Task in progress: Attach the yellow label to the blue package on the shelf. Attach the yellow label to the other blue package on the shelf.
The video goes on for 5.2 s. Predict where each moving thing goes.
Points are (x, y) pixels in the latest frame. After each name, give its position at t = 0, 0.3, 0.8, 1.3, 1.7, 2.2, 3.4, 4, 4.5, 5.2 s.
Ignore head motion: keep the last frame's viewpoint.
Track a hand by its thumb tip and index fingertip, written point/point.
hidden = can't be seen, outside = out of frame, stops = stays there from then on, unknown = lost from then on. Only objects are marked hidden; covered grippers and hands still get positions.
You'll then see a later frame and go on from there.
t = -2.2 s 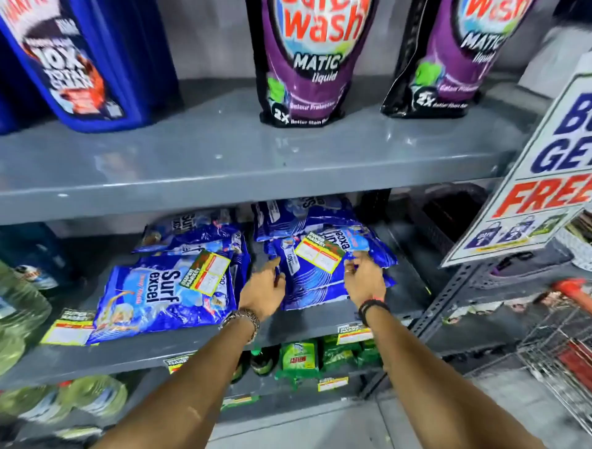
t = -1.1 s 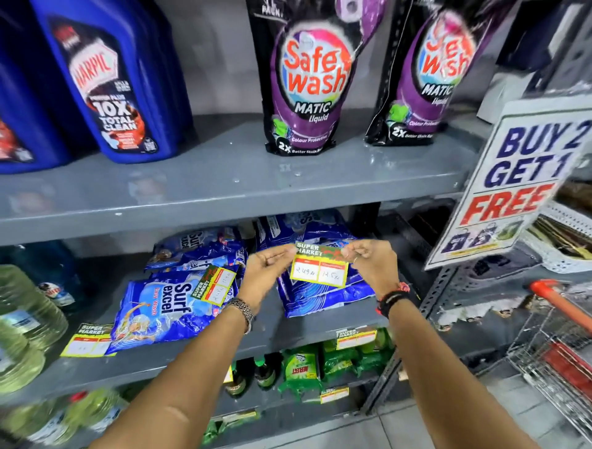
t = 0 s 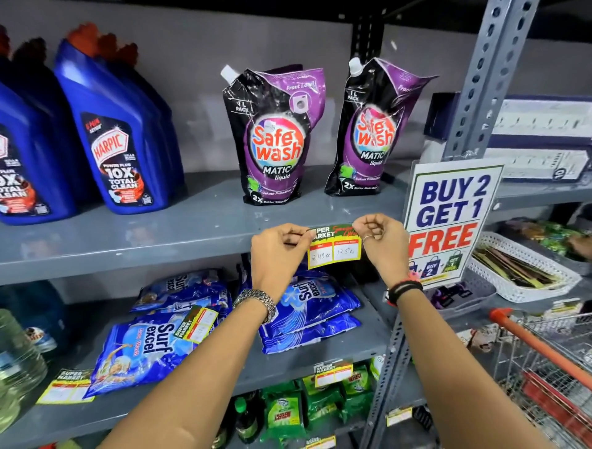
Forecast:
yellow supermarket price label: (196, 324) (196, 324) (196, 324) (196, 324) (196, 324) (190, 324) (147, 325) (74, 327) (38, 287) (41, 283)
left hand: (314, 228)/(310, 234) (313, 229)/(306, 236) (312, 226)/(312, 213) (279, 242)/(296, 221) (170, 334)/(179, 321) (131, 360)/(138, 352) (114, 320)/(128, 323) (30, 320)/(46, 316) outside (8, 260)/(9, 240)
right hand: (362, 229)/(354, 226) (357, 225)/(356, 227) (344, 225)/(346, 210) (373, 243)/(362, 209) (277, 325)/(278, 305) (201, 308)/(204, 302) (161, 304)/(170, 303) (104, 302)/(105, 299) (67, 260)/(77, 262) (21, 257)/(75, 227)

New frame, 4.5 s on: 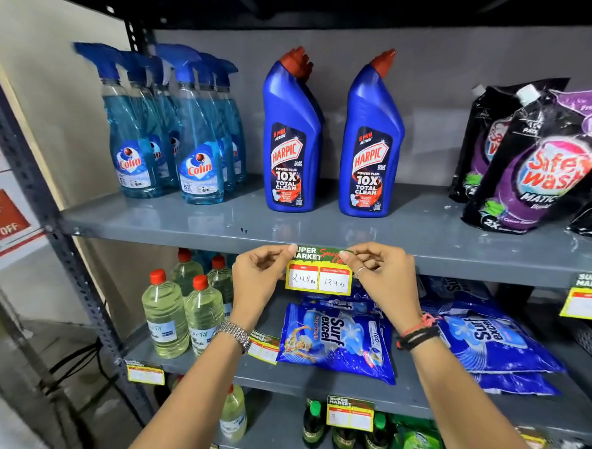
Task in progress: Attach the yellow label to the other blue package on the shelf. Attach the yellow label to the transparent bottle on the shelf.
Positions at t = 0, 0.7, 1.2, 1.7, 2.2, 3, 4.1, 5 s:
yellow supermarket price label: (264, 347) (264, 347) (264, 347) (264, 347) (267, 351) (262, 321) (171, 291) (143, 249)
left hand: (293, 247)/(294, 247) (307, 243)/(301, 226) (290, 240)/(293, 229) (244, 332)/(244, 330) (263, 328)/(249, 333) (242, 311)/(245, 310) (145, 272)/(148, 260) (127, 224)/(123, 224)
right hand: (343, 252)/(346, 255) (315, 242)/(341, 224) (353, 251)/(342, 233) (382, 289)/(382, 281) (361, 326)/(354, 317) (324, 329)/(321, 323) (208, 276)/(204, 278) (171, 237)/(172, 242)

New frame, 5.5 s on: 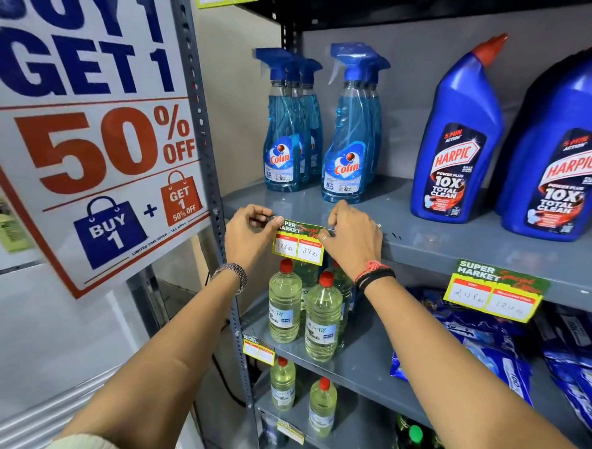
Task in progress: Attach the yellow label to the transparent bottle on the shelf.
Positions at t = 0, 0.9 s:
right hand: (325, 230)/(332, 225) (319, 229)/(319, 225)

